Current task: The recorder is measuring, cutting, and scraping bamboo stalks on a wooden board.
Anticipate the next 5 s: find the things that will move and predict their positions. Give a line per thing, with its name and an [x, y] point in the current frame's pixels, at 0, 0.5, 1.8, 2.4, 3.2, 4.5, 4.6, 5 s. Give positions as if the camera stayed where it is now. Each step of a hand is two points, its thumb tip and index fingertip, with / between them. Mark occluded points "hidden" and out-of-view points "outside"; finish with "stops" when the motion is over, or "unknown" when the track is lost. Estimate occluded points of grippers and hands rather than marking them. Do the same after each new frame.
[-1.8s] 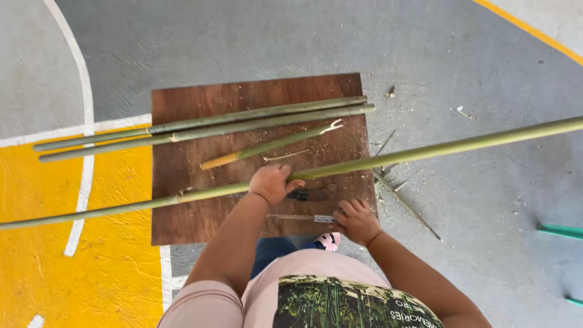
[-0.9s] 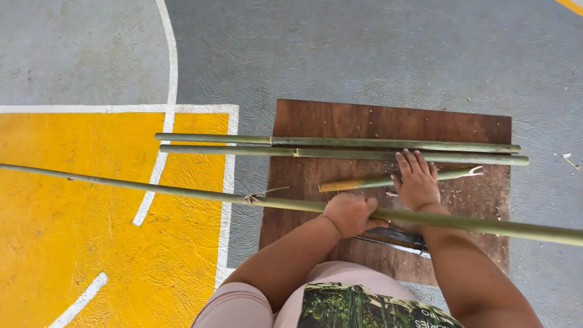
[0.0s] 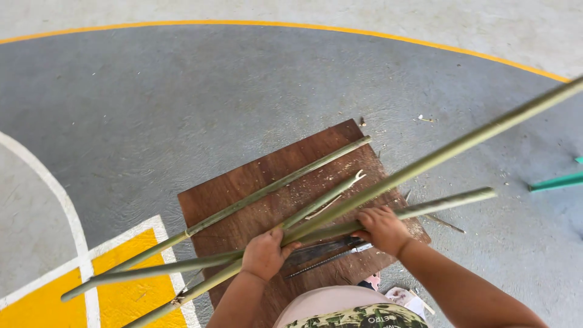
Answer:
long green bamboo pole: [235, 268] [290, 231] [250, 250] [304, 226] [327, 228] stops
cut green bamboo length: [305, 237] [551, 256] [500, 249] [424, 214] [504, 209] [516, 205] [513, 207] [508, 206]
left hand: [299, 246]/[280, 240] [296, 241]/[279, 236] [309, 254]/[284, 215] [309, 248]/[300, 223] [308, 248]/[300, 225] [313, 249]/[299, 227] stops
right hand: [353, 234]/[356, 215] [517, 258]/[534, 240] [389, 221]/[391, 202] [390, 217]/[390, 201] [537, 132]/[528, 123] [561, 138]/[549, 129] [550, 140]/[545, 131] [547, 140]/[545, 138]

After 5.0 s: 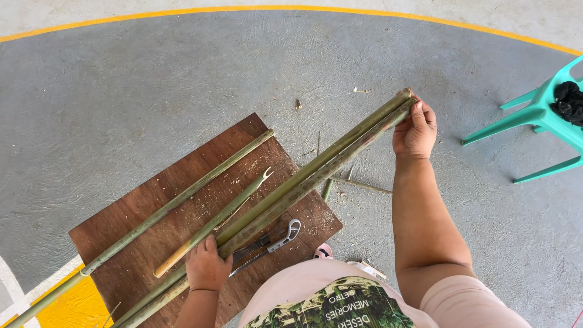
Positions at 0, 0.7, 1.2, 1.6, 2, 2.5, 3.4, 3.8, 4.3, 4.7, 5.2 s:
long green bamboo pole: [223, 237] [224, 236] [223, 235] [178, 267] [169, 267] [162, 271] [204, 260] [205, 258] [216, 250] [219, 249] [222, 251]
cut green bamboo length: [278, 208] [278, 207] [276, 206] [301, 179] [265, 203] [264, 203] [322, 179] [323, 184] [334, 186] [335, 179] [341, 178]
left hand: [230, 255]/[211, 236] [231, 254]/[211, 235] [231, 251]/[212, 232] [253, 226]/[236, 215] [250, 214]/[242, 205] [247, 213]/[242, 204] [303, 192]/[301, 182] [309, 199]/[309, 192] [321, 197]/[321, 191] [321, 193]/[322, 189] [317, 194]/[316, 180]
right hand: [419, 103]/[418, 102] [420, 102]/[416, 95] [422, 100]/[427, 93] [270, 224]/[240, 207] [269, 193]/[262, 182] [272, 189]/[266, 179] [337, 154]/[334, 153] [336, 168]/[329, 164] [347, 170]/[340, 166] [349, 166]/[340, 162] [350, 165]/[343, 163]

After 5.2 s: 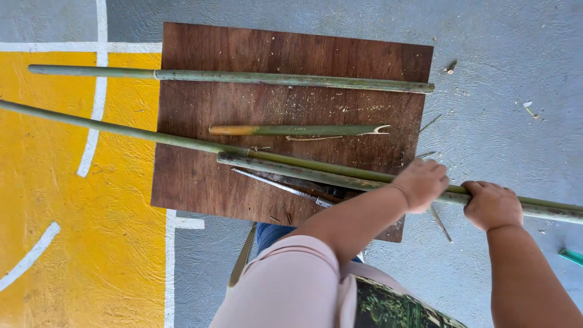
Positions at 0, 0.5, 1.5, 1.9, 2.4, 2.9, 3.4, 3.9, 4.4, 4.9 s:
long green bamboo pole: [282, 159] [271, 159] [270, 149] [275, 149] [273, 153] [283, 148] [278, 143] [290, 138] stops
cut green bamboo length: [446, 197] [429, 198] [421, 186] [428, 186] [423, 180] [415, 177] [411, 171] [411, 146] [403, 135] [404, 137]
machete with dark blade: [325, 190] [325, 190] [325, 190] [325, 190] [325, 190] [313, 206] [248, 195] [257, 174] [248, 169] [262, 178]
left hand: [428, 198]/[438, 184] [325, 190]/[326, 168] [327, 171]/[328, 160] [338, 170]/[338, 162] [342, 171]/[342, 166] [351, 167]/[351, 156] [346, 164]/[344, 149] [359, 147]/[358, 134] [359, 145]/[356, 137] [360, 142]/[358, 127]
right hand: [472, 196]/[463, 186] [477, 204]/[466, 189] [489, 195]/[483, 181] [386, 237]/[384, 234] [370, 206]/[382, 187] [365, 240]/[375, 227] [306, 262]/[314, 248] [266, 249]/[275, 231] [224, 218]/[237, 203] [254, 238]/[265, 228]

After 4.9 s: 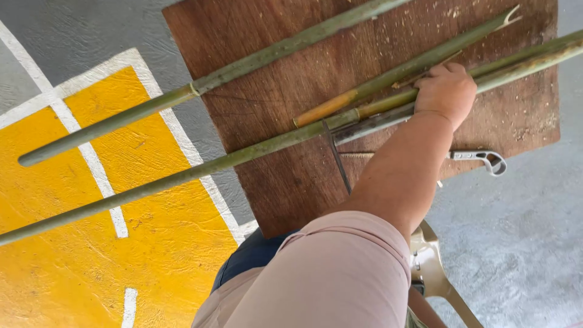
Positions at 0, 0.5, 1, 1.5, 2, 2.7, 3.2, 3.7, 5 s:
long green bamboo pole: [351, 116] [353, 116] [356, 121] [351, 126] [366, 129] [361, 140] [350, 142] [337, 145] [347, 148]
cut green bamboo length: [533, 64] [528, 67] [571, 74] outside outside outside outside outside [484, 4]
machete with dark blade: [344, 178] [352, 177] [340, 191] [582, 277] outside outside outside outside outside
left hand: [458, 90]/[445, 70] [455, 88]/[442, 70] [459, 97]/[450, 86] [462, 120]/[449, 88] [435, 126]/[426, 108] [429, 143]/[450, 110] [461, 107]/[435, 91] [493, 78]/[477, 66] [336, 92]/[307, 72]
right hand: [349, 237]/[354, 222] [321, 257]/[330, 242] [391, 274]/[400, 263] [487, 296]/[495, 300] outside outside [574, 89]/[576, 104] [568, 102]/[571, 112] [559, 107]/[558, 115]

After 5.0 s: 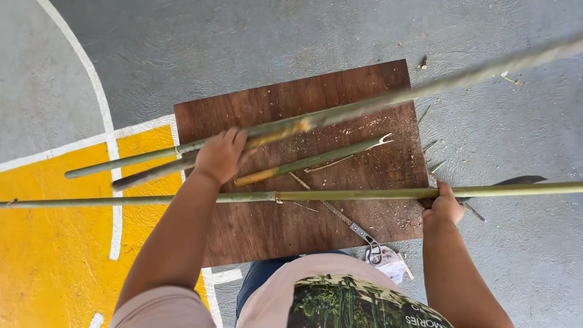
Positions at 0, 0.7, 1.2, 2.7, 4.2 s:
long green bamboo pole: [291, 196] [294, 191] [296, 191] [353, 195] [355, 195]
cut green bamboo length: [355, 109] [298, 133] [276, 132] [265, 155] [265, 155]
machete with dark blade: [496, 185] [501, 178] [498, 181] [582, 186] outside
left hand: [254, 151]/[240, 137] [207, 169]/[200, 155] [189, 166]/[180, 158] [271, 211]/[263, 195] [287, 212]/[278, 200]
right hand: [442, 181]/[447, 188] [447, 174]/[457, 185] [447, 176]/[451, 182] [548, 165]/[546, 174] outside/[546, 246]

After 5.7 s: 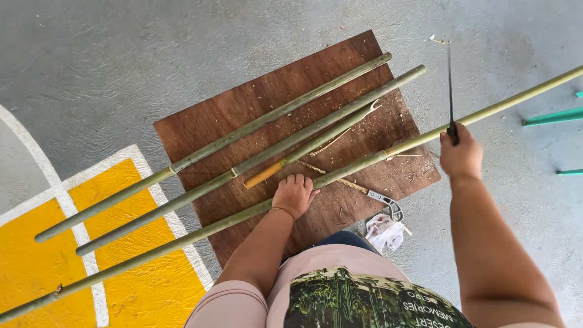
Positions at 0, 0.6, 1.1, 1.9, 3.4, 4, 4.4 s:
long green bamboo pole: [355, 166] [372, 160] [371, 164] [366, 157] [371, 147] [429, 148] [431, 146]
machete with dark blade: [451, 100] [279, 134] [274, 131] stops
small hand saw with silver handle: [360, 189] [360, 189] [359, 189] [358, 190] [446, 232] [475, 173] [472, 167]
left hand: [318, 192]/[306, 184] [314, 193]/[302, 185] [315, 194]/[304, 187] [315, 187]/[302, 182] [312, 182]/[296, 176] [368, 179]/[352, 173] [381, 177]/[368, 170]
right hand: [441, 140]/[451, 133] [304, 158]/[303, 136] [294, 168]/[298, 136] [379, 215]/[393, 198] [460, 262]/[456, 269] [495, 208]/[487, 211] [493, 198]/[487, 200]

